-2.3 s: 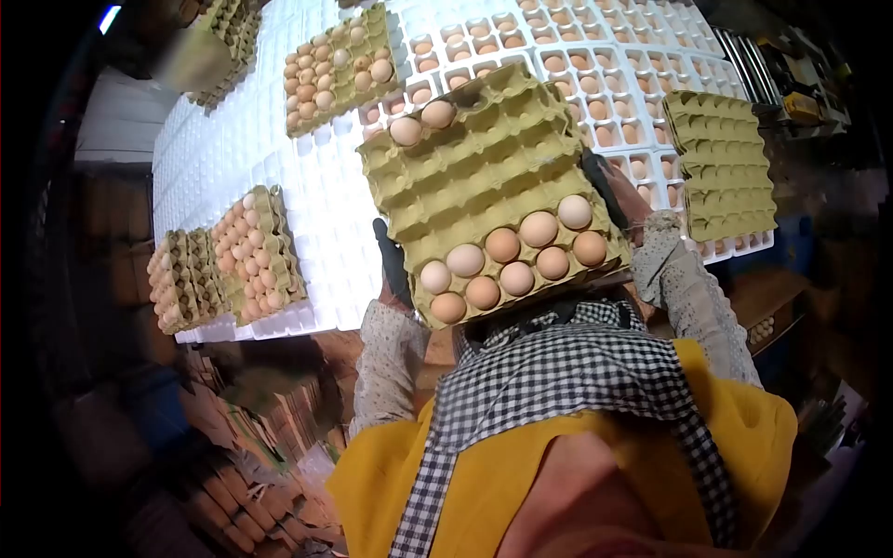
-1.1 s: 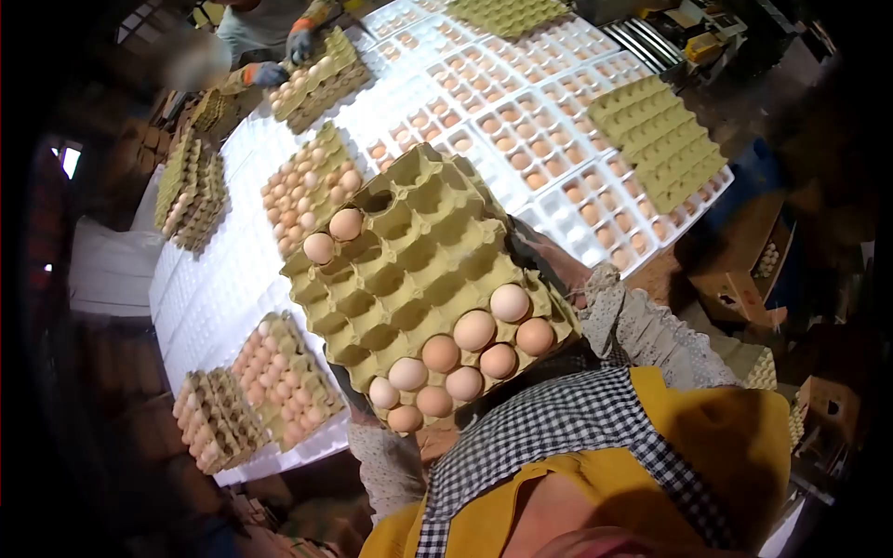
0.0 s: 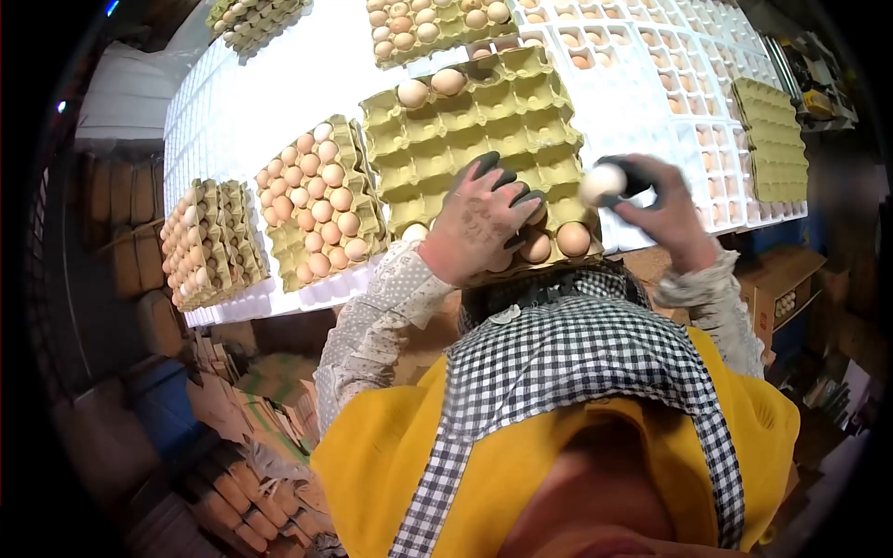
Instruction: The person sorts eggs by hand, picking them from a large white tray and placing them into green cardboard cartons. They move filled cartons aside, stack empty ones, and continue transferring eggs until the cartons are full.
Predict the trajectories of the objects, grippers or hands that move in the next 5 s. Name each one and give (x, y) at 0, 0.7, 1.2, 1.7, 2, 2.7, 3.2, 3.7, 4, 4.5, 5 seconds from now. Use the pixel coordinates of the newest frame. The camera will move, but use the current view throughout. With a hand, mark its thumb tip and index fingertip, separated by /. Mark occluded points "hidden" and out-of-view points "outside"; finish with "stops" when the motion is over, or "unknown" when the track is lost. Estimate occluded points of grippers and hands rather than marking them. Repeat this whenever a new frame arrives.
pale egg: (604, 183) (672, 158) (706, 147) hidden hidden hidden hidden hidden hidden hidden hidden
brown egg: (532, 209) (410, 205) (513, 202) hidden hidden hidden hidden hidden hidden hidden hidden
brown egg: hidden (440, 185) (519, 159) hidden hidden hidden hidden hidden hidden hidden hidden
brown egg: (573, 239) (565, 193) hidden hidden hidden hidden hidden hidden hidden hidden hidden
brown egg: (534, 246) (534, 246) (684, 124) (619, 52) (620, 46) hidden hidden hidden hidden hidden hidden
light brown egg: (498, 258) (498, 258) (562, 187) hidden hidden hidden hidden hidden hidden hidden hidden
pale egg: hidden (447, 226) (447, 226) (447, 226) (447, 226) (447, 226) (447, 226) (443, 180) (449, 226) hidden hidden
pale egg: (416, 234) (416, 234) (416, 234) (416, 234) (416, 234) (416, 234) (395, 242) (375, 250) hidden hidden hidden
brown egg: hidden (456, 262) (456, 262) (456, 262) (456, 262) (456, 262) (456, 262) (456, 262) (544, 182) (637, 99) (641, 102)
brown egg: hidden (420, 270) (420, 270) (420, 270) (420, 270) (420, 270) (420, 270) (420, 270) (420, 269) (675, 168) hidden
left hand: (517, 235)/(531, 197) (430, 214)/(445, 162) (576, 206)/(556, 154) (626, 76)/(599, 59) (610, 105)/(604, 85) (555, 167)/(532, 151) (429, 269)/(410, 218) (359, 249)/(350, 222) (417, 297)/(404, 258) (682, 191)/(665, 150) (626, 154)/(615, 128)
right hand: (608, 204)/(603, 159) (561, 248)/(538, 210) (685, 137)/(680, 116) (625, 64)/(627, 47) (641, 60)/(640, 45) (604, 60)/(600, 38) (603, 127)/(584, 125) (445, 201)/(429, 183) (457, 263)/(450, 237) (644, 109)/(646, 89) (664, 144)/(660, 124)

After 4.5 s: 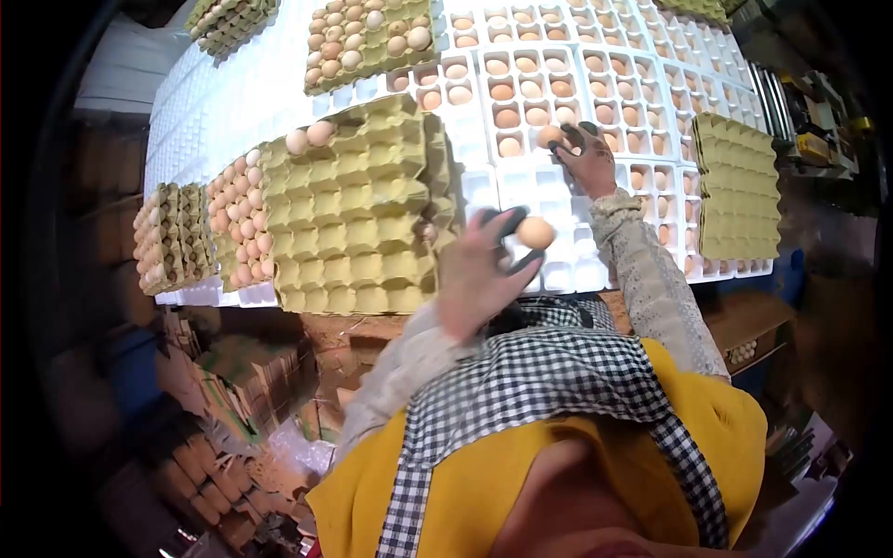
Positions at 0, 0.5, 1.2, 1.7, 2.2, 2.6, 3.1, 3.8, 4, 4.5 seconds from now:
green cardboard egg tray: (352, 212) (352, 212) (337, 219) (301, 223) (316, 192) (258, 62) (273, 51) (259, 43) (264, 50) (250, 53)
pale egg: (297, 141) (297, 141) (287, 143) (248, 146) (291, 88) outside outside outside outside hidden
brown egg: (321, 133) (321, 133) (320, 132) (284, 130) (330, 83) outside (366, 10) hidden hidden hidden
left hand: (533, 261)/(520, 212) (529, 197)/(520, 168) (273, 246)/(273, 240) (242, 265)/(246, 246) (235, 235)/(232, 218) (189, 75)/(187, 67) (220, 31)/(212, 22) (215, 22)/(209, 10) (217, 27)/(210, 17) (193, 41)/(184, 36)
right hand: (557, 148)/(566, 124) (574, 188)/(570, 167) (397, 278)/(391, 225) (385, 294)/(370, 236) (299, 119)/(299, 81) outside (361, 8)/outside outside outside (385, 31)/(385, 8)

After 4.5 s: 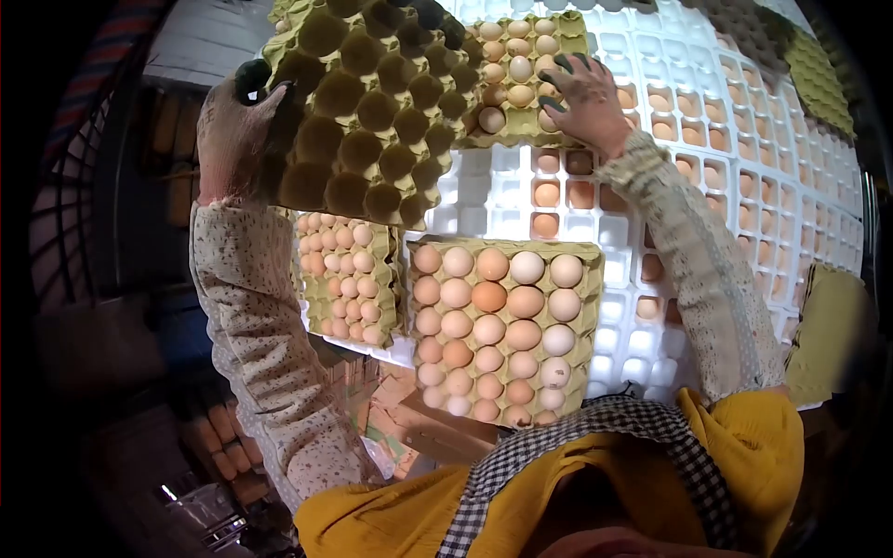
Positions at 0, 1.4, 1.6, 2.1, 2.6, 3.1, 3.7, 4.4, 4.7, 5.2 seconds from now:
green cardboard egg tray: (366, 112) (829, 339) (823, 321) (826, 344) stops
pale egg: (565, 269) (565, 269) (565, 269) (565, 269) (565, 269) (629, 325) hidden hidden hidden hidden
pale egg: (526, 266) (526, 266) (526, 266) (526, 266) (526, 266) (475, 243) hidden hidden hidden hidden
left hand: (274, 85)/(258, 71) (656, 481)/(664, 454) (660, 477)/(668, 452) (517, 434)/(524, 413) (458, 297)/(459, 271) (469, 257)/(482, 231) (474, 290)/(479, 271) (694, 373)/(690, 339) (659, 345)/(668, 326) (496, 402)/(486, 383)
right hand: (545, 103)/(547, 70) (822, 394)/(823, 390) (810, 379)/(822, 375) (732, 399)/(738, 382) (617, 350)/(621, 320) (614, 364)/(638, 303) (569, 364)/(569, 345) (734, 382)/(749, 362) (735, 385)/(747, 368) (633, 406)/(640, 385)

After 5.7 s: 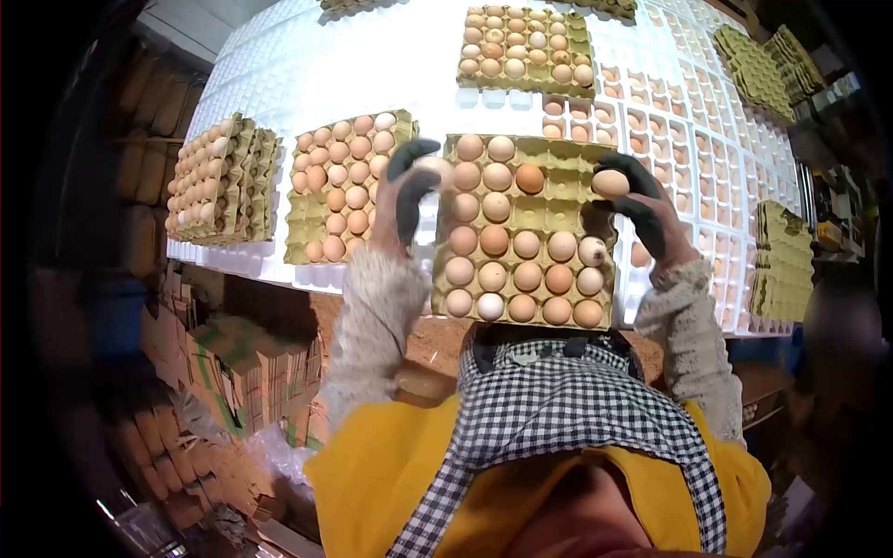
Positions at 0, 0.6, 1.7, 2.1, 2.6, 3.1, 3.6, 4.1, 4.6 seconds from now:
pale egg with dark mark: (592, 251) (592, 251) (592, 251) (592, 251) (592, 251) (592, 251) (605, 224) (634, 208) (566, 70)
dark brown egg: (529, 179) (535, 123) hidden hidden hidden hidden hidden hidden hidden
brown egg: (469, 146) (414, 136) hidden hidden hidden hidden hidden hidden hidden
light brown egg: (561, 247) (561, 247) (561, 247) (561, 247) (561, 247) (542, 237) (518, 226) (527, 237) (513, 270)
left hand: (438, 168)/(441, 149) (421, 138)/(431, 127) (652, 294)/(651, 269) (674, 322)/(679, 298) (636, 349)/(647, 320) (565, 259)/(568, 225) (512, 226)/(526, 204) (528, 234)/(540, 219) (512, 275)/(513, 238)
right hand: (620, 198)/(603, 162) (522, 141)/(517, 118) (685, 300)/(696, 279) (698, 310)/(708, 288) (650, 261)/(647, 247) (610, 265)/(617, 226) (605, 247)/(617, 205) (654, 212)/(622, 202) (574, 64)/(565, 56)

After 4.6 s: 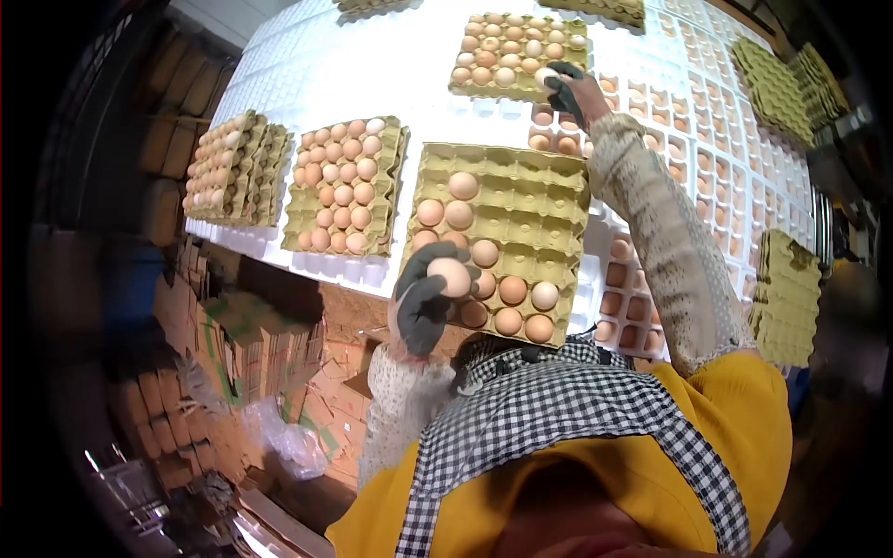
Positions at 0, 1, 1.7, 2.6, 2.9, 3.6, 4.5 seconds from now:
light brown egg: (448, 276) (370, 193) (429, 247) hidden hidden hidden hidden
light brown egg: (462, 186) (377, 152) (464, 222) hidden hidden hidden hidden
left hand: (435, 280)/(448, 246) (358, 161)/(385, 156) (452, 237)/(455, 203) (609, 219)/(619, 210) (583, 275)/(596, 243) (435, 245)/(412, 207) (416, 224)/(413, 194)
right hand: (551, 73)/(547, 65) (444, 227)/(461, 204) (517, 264)/(522, 248) (676, 205)/(668, 198) (600, 177)/(604, 163) (495, 271)/(505, 218) (482, 296)/(491, 272)

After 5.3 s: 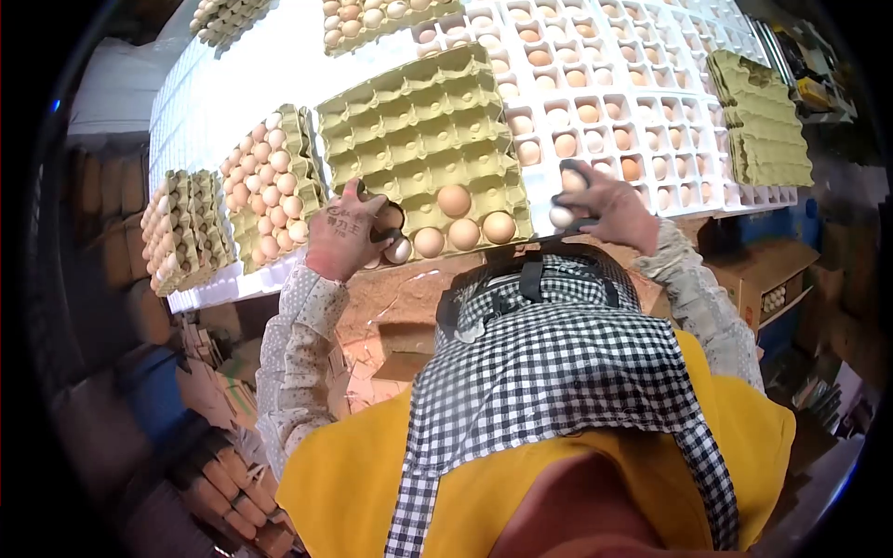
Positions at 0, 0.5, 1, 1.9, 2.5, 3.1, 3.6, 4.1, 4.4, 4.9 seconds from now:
stack of green egg trays: (421, 156) (421, 156) (421, 156) (421, 156) (421, 156) (421, 156) (426, 157) (426, 162) (426, 164) (582, 113)
brown egg: (453, 201) (453, 201) (525, 177) (373, 40) hidden hidden hidden hidden hidden hidden
left hand: (386, 240)/(381, 202) (361, 252)/(341, 226) (309, 256)/(294, 222) (343, 75)/(342, 71) (334, 60)/(319, 46) (295, 90)/(300, 71) (345, 197)/(359, 191) (404, 185)/(418, 185) (454, 136)/(462, 141) (530, 117)/(532, 124)
right hand: (574, 224)/(558, 201) (521, 212)/(505, 175) (506, 205)/(486, 166) (371, 51)/(383, 33) (371, 52)/(350, 53) (508, 17)/(512, 6) (495, 154)/(512, 141) (513, 135)/(509, 116) (511, 127)/(520, 124) (679, 113)/(681, 100)

